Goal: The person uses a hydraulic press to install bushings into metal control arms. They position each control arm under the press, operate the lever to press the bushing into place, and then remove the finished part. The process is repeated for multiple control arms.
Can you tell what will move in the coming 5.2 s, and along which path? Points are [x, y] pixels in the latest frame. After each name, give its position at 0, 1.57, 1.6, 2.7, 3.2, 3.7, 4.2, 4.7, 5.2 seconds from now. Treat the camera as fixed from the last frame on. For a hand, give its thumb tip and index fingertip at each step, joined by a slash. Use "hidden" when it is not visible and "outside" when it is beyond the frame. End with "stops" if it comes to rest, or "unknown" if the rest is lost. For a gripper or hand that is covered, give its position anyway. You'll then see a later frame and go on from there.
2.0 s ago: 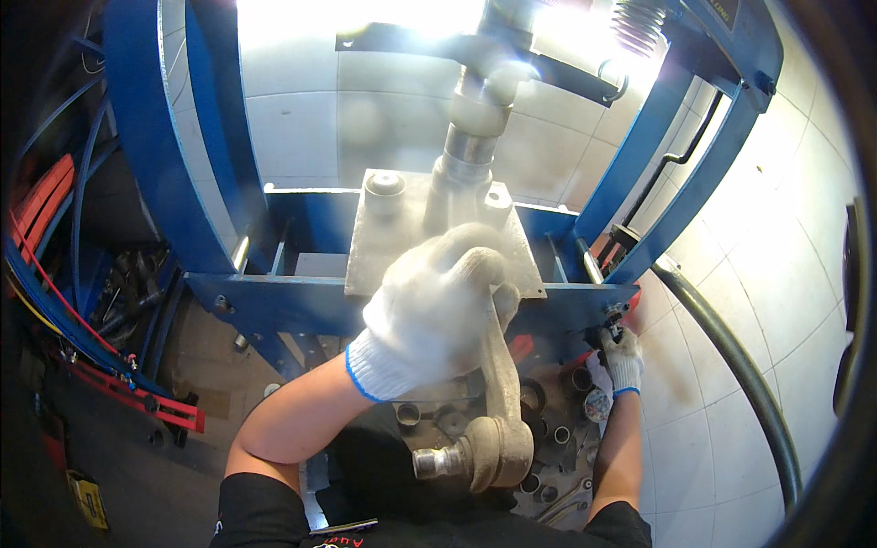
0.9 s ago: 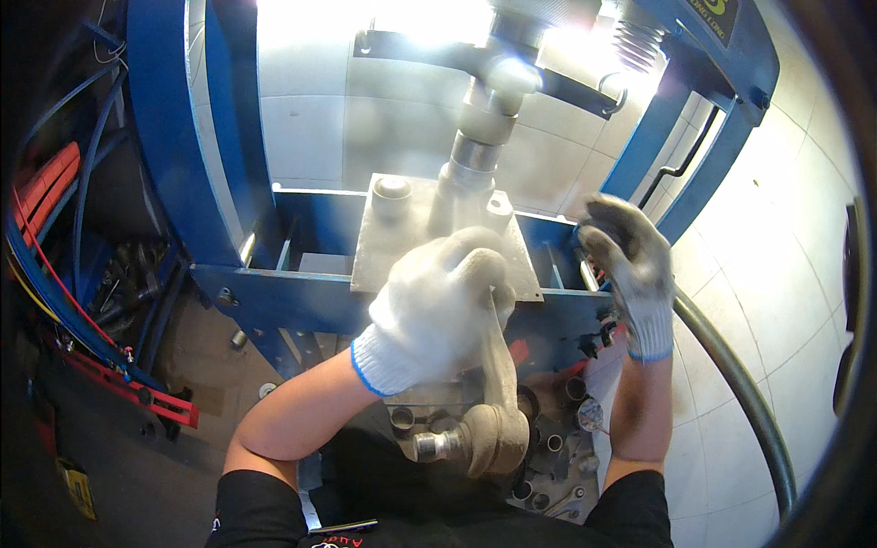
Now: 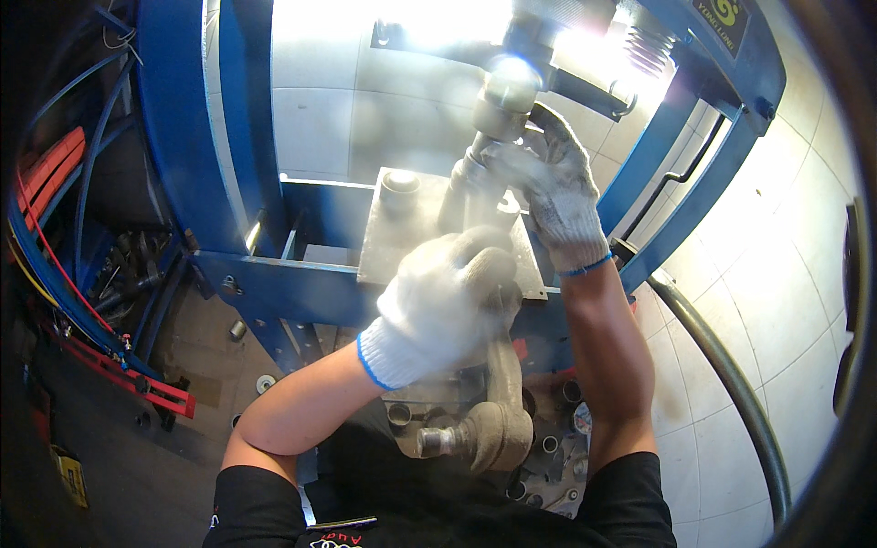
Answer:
metal control arm with ball joint: [499, 342] [429, 329] [432, 329] [450, 333] [450, 343] [431, 305] [432, 308] [483, 210] [469, 265]
short shiny steel press sleeve: [489, 148] [518, 198] [521, 196] [499, 125] [491, 149] [491, 149] [491, 149] [491, 149] [477, 147]
left hand: [500, 289]/[499, 274] [478, 300]/[477, 269] [482, 300]/[475, 271] [483, 285]/[480, 270] [492, 290]/[484, 269] [484, 281]/[479, 254] [481, 278]/[478, 256] [489, 291]/[499, 252] [476, 156]/[443, 119]
right hand: [488, 149]/[507, 102] [509, 224]/[503, 183] [507, 223]/[501, 183] [488, 152]/[481, 114] [545, 175]/[552, 143] [599, 341]/[610, 334] [600, 340]/[602, 332] [446, 399]/[446, 354] [393, 413]/[363, 364]

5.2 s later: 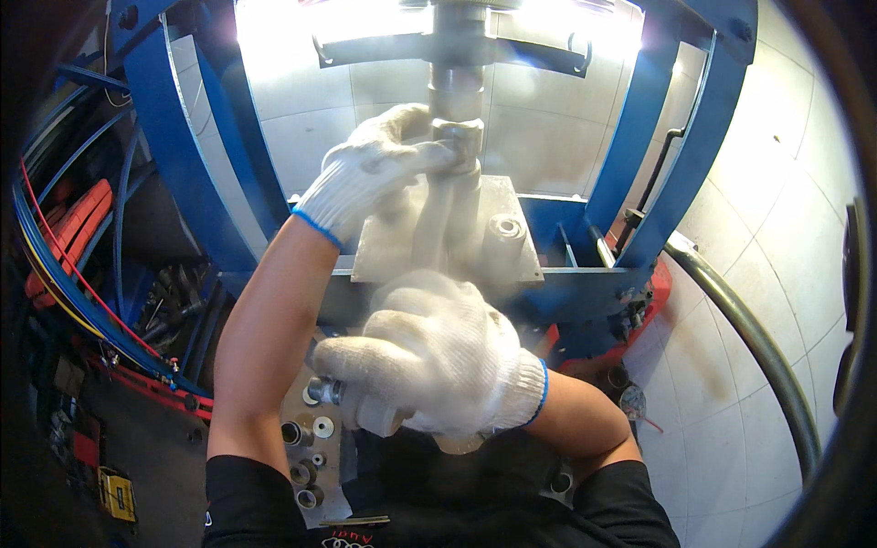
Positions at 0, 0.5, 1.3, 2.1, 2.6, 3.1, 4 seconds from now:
metal control arm with ball joint: [432, 253] [441, 253] [438, 257] [432, 298] [429, 298] [434, 294] [413, 292]
long dark pump lever: [761, 342] [761, 342] [761, 342] [761, 342] [761, 342] [761, 342] [769, 363]
left hand: [450, 148]/[423, 119] [452, 160]/[448, 129] [453, 165]/[454, 146] [461, 169]/[449, 147] [456, 174]/[447, 151] [458, 172]/[447, 151] [457, 167]/[440, 153]
right hand: [375, 399]/[333, 351] [372, 409]/[341, 364] [365, 419]/[322, 355] [463, 203]/[473, 176] [458, 210]/[458, 193] [460, 210]/[465, 193] [770, 439]/[799, 409]

